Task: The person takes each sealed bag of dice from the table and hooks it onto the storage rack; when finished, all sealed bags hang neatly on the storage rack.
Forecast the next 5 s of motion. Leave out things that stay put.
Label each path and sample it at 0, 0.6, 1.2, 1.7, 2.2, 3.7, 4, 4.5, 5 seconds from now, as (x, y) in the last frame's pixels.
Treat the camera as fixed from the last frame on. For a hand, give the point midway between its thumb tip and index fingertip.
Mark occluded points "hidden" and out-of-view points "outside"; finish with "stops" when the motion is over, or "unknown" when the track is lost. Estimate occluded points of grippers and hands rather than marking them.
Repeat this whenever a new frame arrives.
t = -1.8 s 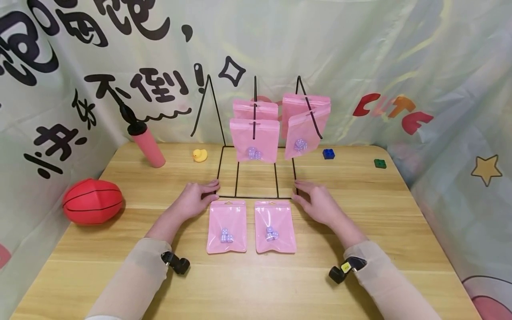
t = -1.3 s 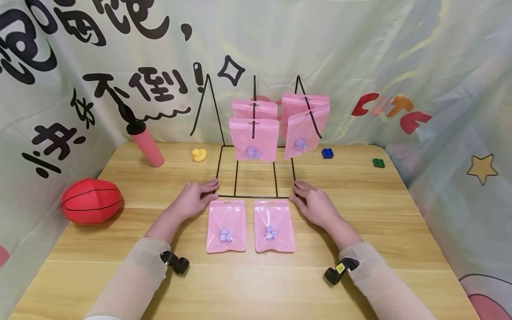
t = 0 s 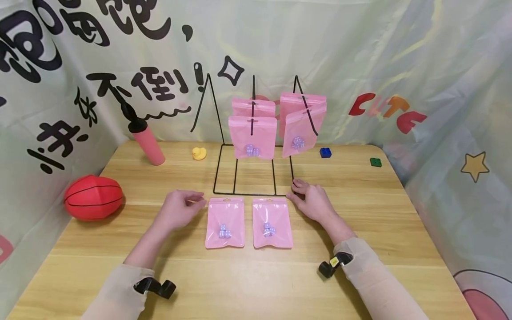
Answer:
pink sealed bag of dice: (226, 223) (226, 223) (226, 216) (223, 201) (204, 179) (202, 142) (203, 131) (206, 122) (206, 121)
left hand: (208, 200) (214, 217) (214, 212) (209, 203) (188, 180) (187, 140) (190, 131) (194, 120) (192, 120)

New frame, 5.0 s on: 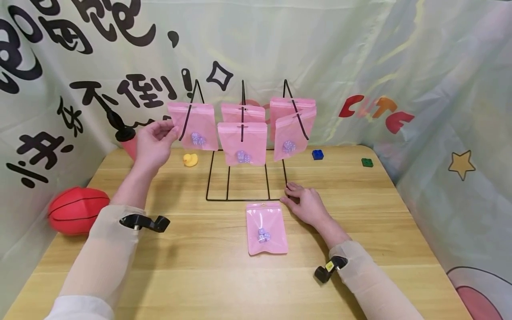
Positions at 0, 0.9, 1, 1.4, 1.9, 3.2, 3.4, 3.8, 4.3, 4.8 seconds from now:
pink sealed bag of dice: (266, 229) (266, 229) (266, 229) (266, 229) (267, 228) (244, 198) (237, 195) (220, 192) (201, 177) (186, 165)
left hand: (181, 126) (219, 205) (227, 211) (248, 224) (254, 226) (230, 204) (222, 199) (201, 193) (181, 178) (168, 166)

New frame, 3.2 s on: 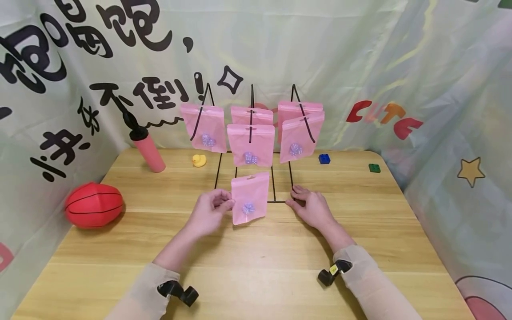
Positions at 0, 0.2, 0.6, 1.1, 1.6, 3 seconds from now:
pink sealed bag of dice: (250, 198) (244, 195) (227, 191) (209, 176) (197, 164) (202, 146)
left hand: (237, 203) (229, 199) (209, 191) (190, 177) (179, 165) (186, 146)

